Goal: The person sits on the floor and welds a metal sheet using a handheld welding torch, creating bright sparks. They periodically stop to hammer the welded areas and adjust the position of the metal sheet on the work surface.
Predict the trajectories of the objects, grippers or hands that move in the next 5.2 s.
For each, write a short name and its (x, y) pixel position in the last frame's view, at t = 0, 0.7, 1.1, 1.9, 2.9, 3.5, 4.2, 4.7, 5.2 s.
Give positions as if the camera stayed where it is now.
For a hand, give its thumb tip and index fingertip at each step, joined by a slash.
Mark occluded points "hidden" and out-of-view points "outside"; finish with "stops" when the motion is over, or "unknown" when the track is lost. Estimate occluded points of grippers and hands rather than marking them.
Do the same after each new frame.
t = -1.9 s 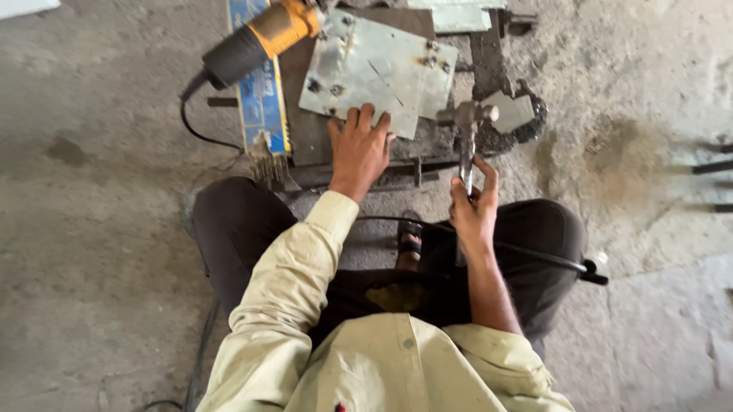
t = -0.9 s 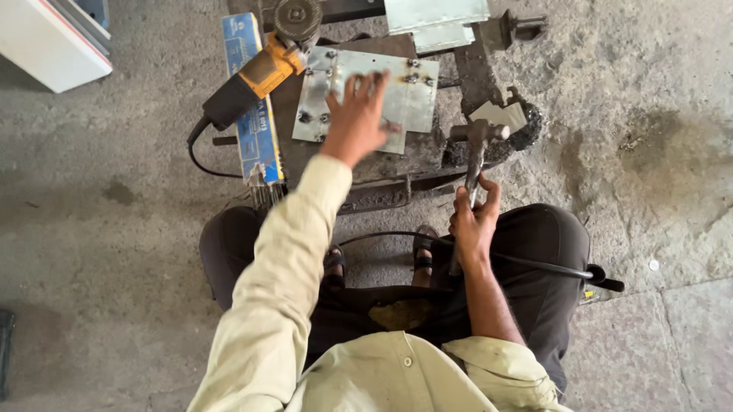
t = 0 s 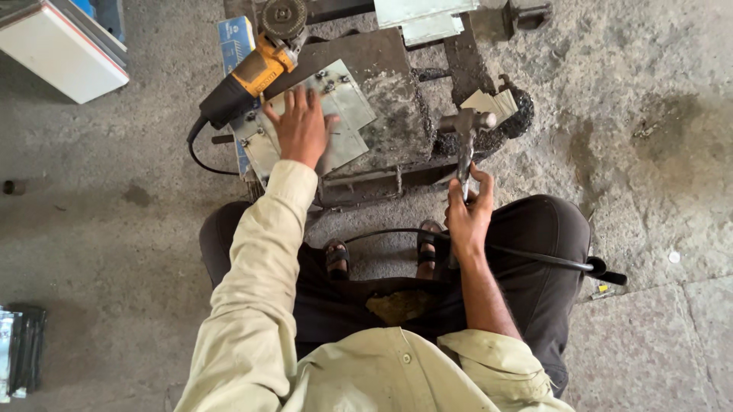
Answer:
large welded metal sheet marked with an X: (305, 126) (310, 128) (298, 145) stops
ball-peen hammer: (464, 160) (417, 160) (375, 123) (350, 120) stops
small rectangular metal piece: (486, 108) (486, 108) (486, 108) (473, 117) (461, 94) (376, 166) stops
left hand: (344, 116)/(316, 87) (336, 175)/(358, 152) (323, 182)/(355, 158) (330, 186)/(354, 162) (343, 185)/(353, 168) (359, 192)/(355, 172) (360, 190)/(355, 173) (360, 189)/(359, 179) (354, 190)/(361, 176)
right hand: (454, 183)/(468, 169) (429, 184)/(441, 170) (419, 142)/(429, 121) (478, 122)/(495, 96) (487, 88)/(487, 90) (391, 162)/(398, 157) (383, 185)/(390, 164) (383, 180)/(386, 165) (385, 178)/(387, 169)

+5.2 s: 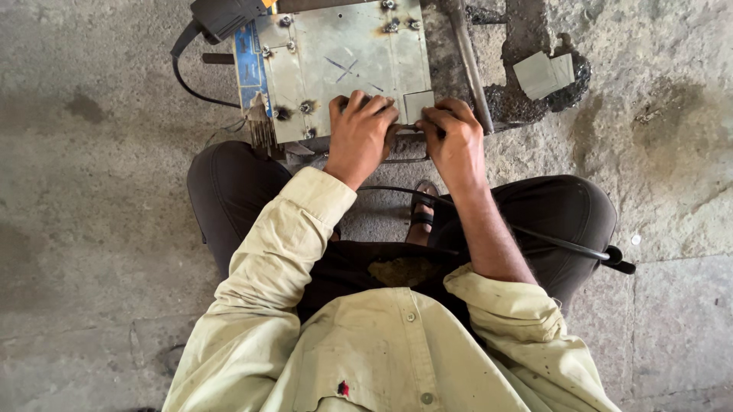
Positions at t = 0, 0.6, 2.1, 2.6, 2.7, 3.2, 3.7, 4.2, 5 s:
right hand: (422, 120)/(427, 110) (420, 120)/(422, 110) (413, 119)/(418, 107) (412, 119)/(415, 104) (414, 119)/(415, 102) (416, 115)/(416, 98) (418, 116)/(419, 106) (428, 117)/(445, 95) (424, 120)/(442, 95)

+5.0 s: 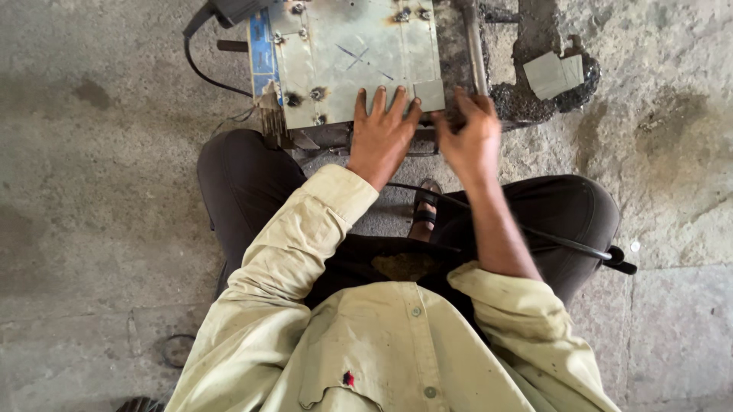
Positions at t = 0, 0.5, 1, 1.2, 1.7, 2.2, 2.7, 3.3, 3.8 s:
black welding electrode holder with cable: (617, 260) (617, 260) (617, 260) (617, 260) (617, 260) (617, 260) (638, 252) (635, 130) (633, 128)
right hand: (439, 116)/(457, 92) (583, 214)/(590, 209) (441, 124)/(453, 98) (441, 121)/(452, 98) (439, 121)/(451, 99) (635, 255)/(616, 276) (646, 250)/(624, 233) (579, 131)/(649, 125) (561, 130)/(650, 131)

